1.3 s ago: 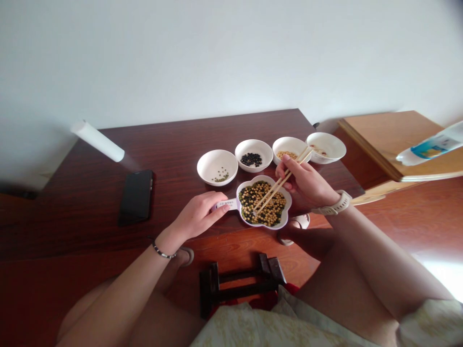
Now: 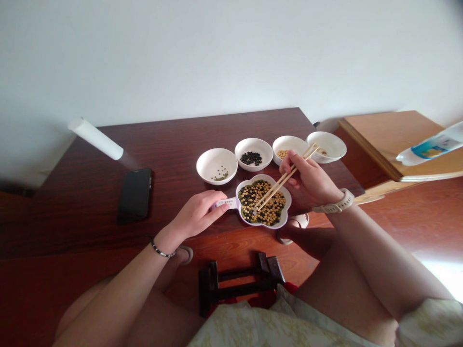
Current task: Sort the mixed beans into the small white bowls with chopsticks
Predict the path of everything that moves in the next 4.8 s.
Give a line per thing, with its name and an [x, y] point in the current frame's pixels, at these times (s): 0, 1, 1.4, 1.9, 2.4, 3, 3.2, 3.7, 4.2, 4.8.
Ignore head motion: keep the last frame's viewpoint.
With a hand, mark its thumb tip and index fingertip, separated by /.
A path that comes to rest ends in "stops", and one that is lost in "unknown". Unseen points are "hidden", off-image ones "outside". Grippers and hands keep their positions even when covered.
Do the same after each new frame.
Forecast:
pair of wooden chopsticks: [287, 177] [348, 138] [310, 165] [300, 169] [298, 171] [299, 172] [300, 172] [331, 146] [354, 135] [308, 157]
right hand: [292, 149]/[289, 172] [366, 111]/[352, 136] [317, 134]/[310, 159] [303, 143]/[297, 167] [301, 144]/[296, 168] [300, 145]/[297, 169] [300, 145]/[297, 169] [349, 117]/[338, 141] [381, 108]/[362, 131] [312, 130]/[305, 155]

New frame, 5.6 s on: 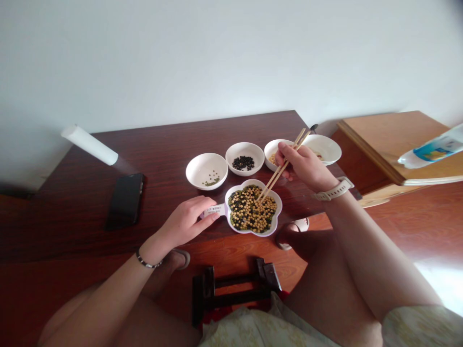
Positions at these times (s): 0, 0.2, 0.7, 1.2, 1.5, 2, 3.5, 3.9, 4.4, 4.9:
pair of wooden chopsticks: [284, 165] [283, 166] [283, 167] [287, 165] [294, 159] [340, 136] [279, 170] [279, 170] stops
right hand: [280, 142]/[281, 166] [280, 142]/[281, 167] [279, 144]/[280, 168] [284, 140]/[286, 164] [298, 128]/[298, 153] [357, 113]/[346, 133] [276, 147]/[276, 169] [277, 147]/[278, 170] [280, 145]/[282, 168] [281, 144]/[283, 168]

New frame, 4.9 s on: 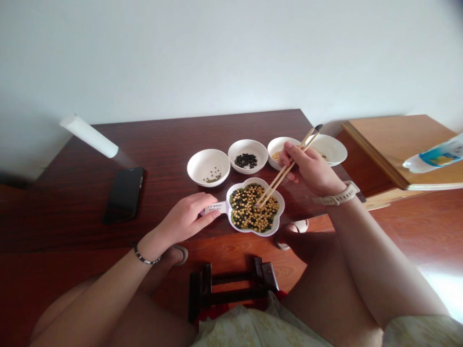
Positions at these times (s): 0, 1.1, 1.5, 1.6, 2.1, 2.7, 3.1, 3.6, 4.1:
pair of wooden chopsticks: [287, 168] [339, 137] [345, 137] [338, 139] [288, 164] [283, 166] [284, 165] stops
right hand: [287, 142]/[287, 167] [360, 106]/[348, 133] [365, 108]/[352, 134] [358, 111]/[347, 135] [293, 137]/[288, 161] [285, 141]/[282, 164] stops

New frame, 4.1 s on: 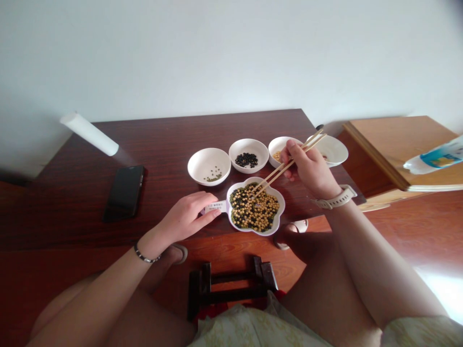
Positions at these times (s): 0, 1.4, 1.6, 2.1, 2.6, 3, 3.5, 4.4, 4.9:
pair of wooden chopsticks: [288, 164] [290, 163] [291, 163] [334, 141] [336, 146] [292, 163] [282, 168] [278, 173] [279, 172]
right hand: [290, 139]/[286, 162] [291, 139]/[288, 163] [293, 137]/[288, 161] [353, 113]/[340, 139] [349, 121]/[341, 142] [298, 138]/[290, 161] [287, 143]/[280, 168] [286, 148]/[279, 170] [287, 149]/[280, 171]

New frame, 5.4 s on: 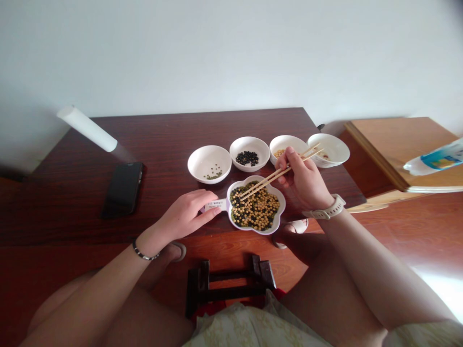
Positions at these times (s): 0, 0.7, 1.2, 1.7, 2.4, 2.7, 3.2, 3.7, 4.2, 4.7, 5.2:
pair of wooden chopsticks: [281, 172] [299, 158] [278, 173] [277, 173] [277, 174] [272, 174] [272, 174] [272, 174] [301, 158] [353, 149] [301, 165]
right hand: [291, 146]/[285, 169] [315, 134]/[299, 157] [287, 149]/[277, 171] [288, 149]/[279, 172] [288, 149]/[280, 171] [279, 151]/[272, 173] [277, 151]/[269, 174] [278, 150]/[272, 172] [317, 129]/[310, 153] [381, 126]/[357, 145] [308, 141]/[300, 164]

